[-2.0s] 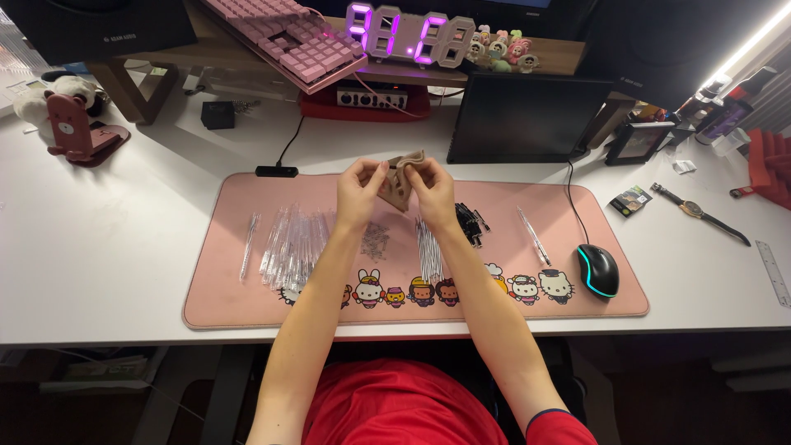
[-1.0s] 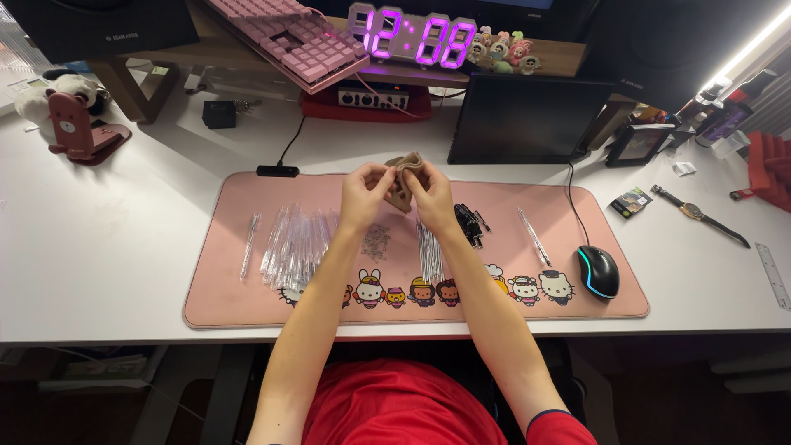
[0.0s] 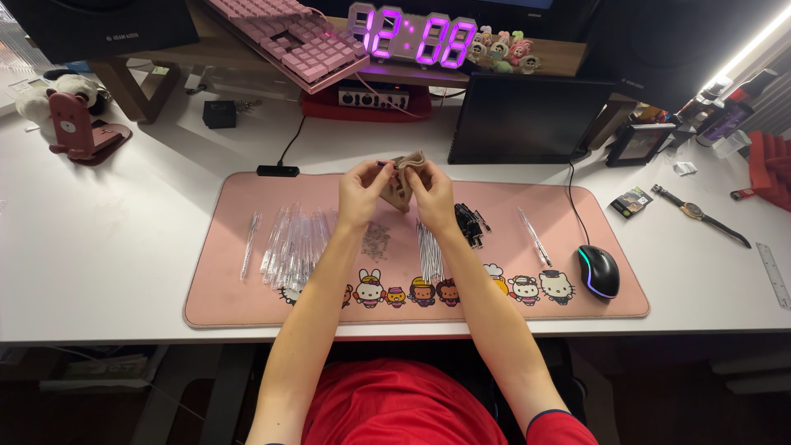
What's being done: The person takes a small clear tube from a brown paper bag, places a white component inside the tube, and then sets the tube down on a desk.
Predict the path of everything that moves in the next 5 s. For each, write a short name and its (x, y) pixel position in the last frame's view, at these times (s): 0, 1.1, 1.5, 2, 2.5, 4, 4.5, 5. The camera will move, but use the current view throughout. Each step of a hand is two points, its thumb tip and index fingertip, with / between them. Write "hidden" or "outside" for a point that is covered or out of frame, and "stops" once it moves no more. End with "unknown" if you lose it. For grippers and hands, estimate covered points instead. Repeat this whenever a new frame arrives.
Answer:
small black pen component: hidden hidden hidden hidden hidden (374, 154) (364, 151) (400, 164)
left hand: (393, 164)/(393, 160) (392, 172)/(399, 195) (398, 171)/(401, 186) (397, 171)/(401, 185) (403, 173)/(402, 181) (368, 156)/(369, 154) (359, 152)/(358, 151) (400, 168)/(394, 161)
right hand: (406, 164)/(404, 171) (408, 165)/(407, 169) (408, 165)/(408, 168) (410, 164)/(410, 166) (413, 162)/(410, 168) (402, 147)/(404, 147) (378, 181)/(378, 169) (412, 166)/(408, 158)

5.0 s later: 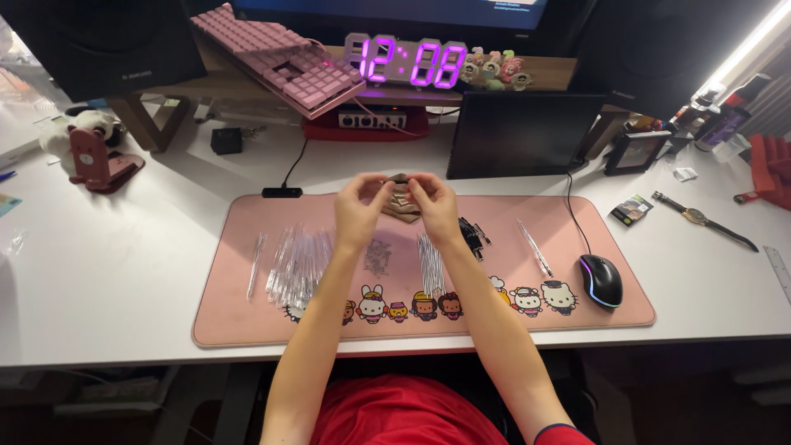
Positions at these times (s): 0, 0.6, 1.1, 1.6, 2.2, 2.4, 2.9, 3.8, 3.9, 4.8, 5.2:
clear pen tube: (255, 266) (255, 266) (259, 248) (251, 236) (383, 203) (393, 213) (381, 223) stops
small black pen component: (397, 180) (422, 174) (422, 174) (422, 175) (421, 179) (424, 178) (420, 185) (419, 187) (418, 187) (401, 199) (398, 199)
left hand: (397, 184)/(390, 178) (255, 240)/(241, 241) (264, 241)/(250, 247) (253, 234)/(244, 236) (395, 190)/(396, 178) (400, 209)/(402, 195) (394, 218)/(399, 207) (395, 217)/(398, 208) (395, 216)/(398, 208) (394, 214)/(394, 205) (396, 212)/(393, 203)
right hand: (409, 182)/(405, 175) (417, 178)/(417, 172) (418, 177)/(417, 171) (417, 178)/(417, 172) (429, 173)/(429, 170) (433, 170)/(432, 169) (430, 171)/(429, 169) (429, 174)/(427, 171) (429, 175)/(426, 171) (405, 187)/(405, 183) (404, 186)/(401, 180)

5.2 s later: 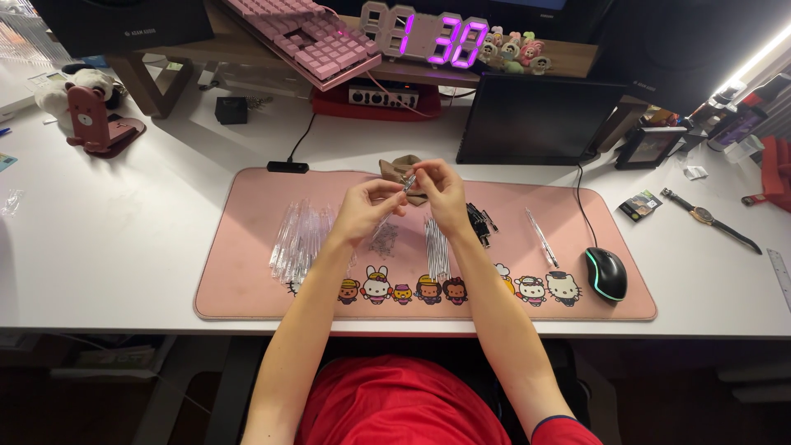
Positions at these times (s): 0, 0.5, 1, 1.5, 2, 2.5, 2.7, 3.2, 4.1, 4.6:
clear pen tube: (395, 203) (405, 208) (402, 199) (402, 200) (404, 196) (408, 170) (385, 169) (381, 181) stops
small black pen component: (409, 182) (420, 177) (413, 167) (414, 168) (417, 165) (442, 167) (414, 179) (404, 193) (407, 194) (411, 196)
left hand: (407, 196)/(404, 186) (412, 203)/(416, 208) (406, 197)/(410, 199) (406, 196)/(410, 199) (408, 196)/(410, 199) (387, 178)/(387, 168) (363, 162)/(364, 158) (362, 166)/(373, 170) (367, 168)/(378, 171) (370, 169)/(383, 172)
right hand: (416, 170)/(413, 163) (429, 163)/(425, 156) (405, 177)/(415, 152) (407, 176)/(417, 151) (407, 177)/(419, 151) (434, 161)/(434, 155) (411, 175)/(415, 174) (408, 194)/(390, 173) (421, 180)/(393, 178) (426, 176)/(396, 181)

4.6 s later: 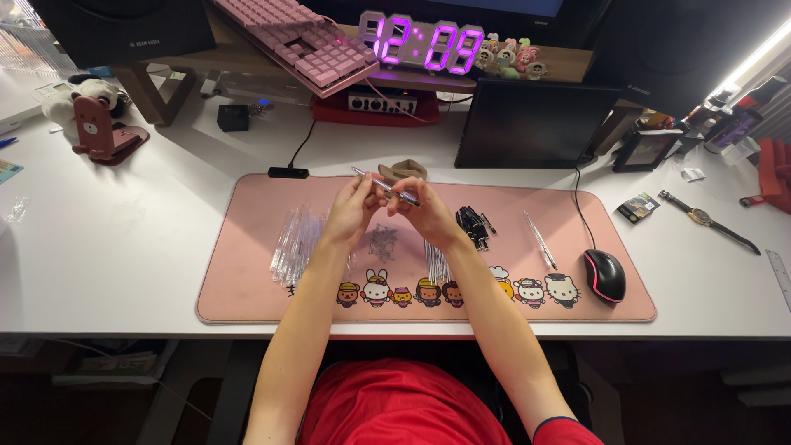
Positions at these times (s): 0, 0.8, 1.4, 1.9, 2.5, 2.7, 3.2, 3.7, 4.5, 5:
clear pen tube: (386, 187) (397, 202) (397, 172) (390, 200) (408, 170) (390, 170) (389, 195) (411, 176) (380, 170) (393, 181)
small black pen component: (410, 200) (378, 224) (365, 170) (399, 169) (440, 167) (421, 182) (374, 217) (382, 187) (354, 152) (367, 168)
left hand: (369, 173)/(382, 176) (398, 190)/(407, 199) (376, 174)/(376, 167) (391, 189)/(398, 189) (362, 168)/(378, 169) (371, 172)/(374, 165) (388, 184)/(397, 190) (365, 170)/(390, 180) (373, 172)/(376, 165) (401, 191)/(402, 185)
right hand: (424, 180)/(395, 185) (421, 173)/(409, 170) (427, 169)/(423, 170) (412, 179)/(395, 171) (437, 164)/(431, 166) (416, 175)/(412, 174) (414, 175)/(401, 171) (433, 165)/(425, 161) (398, 182)/(397, 176) (420, 196)/(418, 192)

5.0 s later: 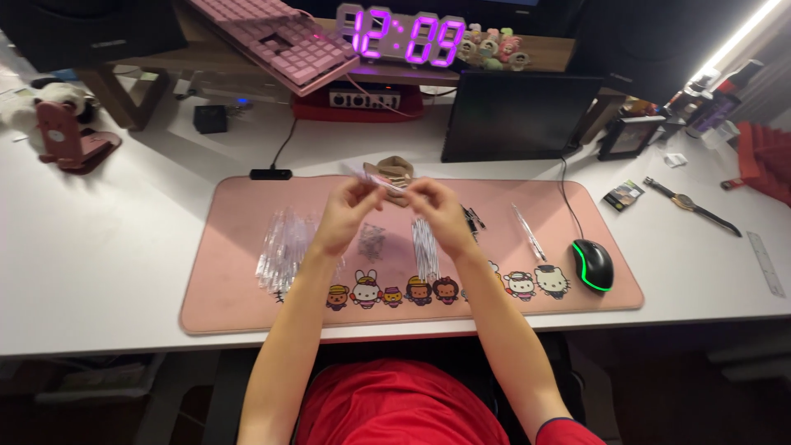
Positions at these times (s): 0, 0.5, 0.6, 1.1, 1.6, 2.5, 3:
clear pen tube: (377, 182) (522, 212) (520, 216) (522, 222) (520, 223) (527, 236) (527, 236)
small black pen component: (350, 169) hidden hidden hidden hidden (539, 261) (539, 261)
left hand: (385, 192)/(386, 185) (406, 224)/(418, 211) (403, 221)/(413, 208) (385, 204)/(395, 189) (295, 174)/(296, 169) (262, 236)/(254, 246) (288, 178)/(284, 176)
right hand: (406, 195)/(404, 191) (508, 201)/(511, 200) (510, 209)/(515, 210) (515, 216)/(519, 211) (508, 209)/(516, 203) (374, 185)/(379, 176) (407, 153)/(408, 150)

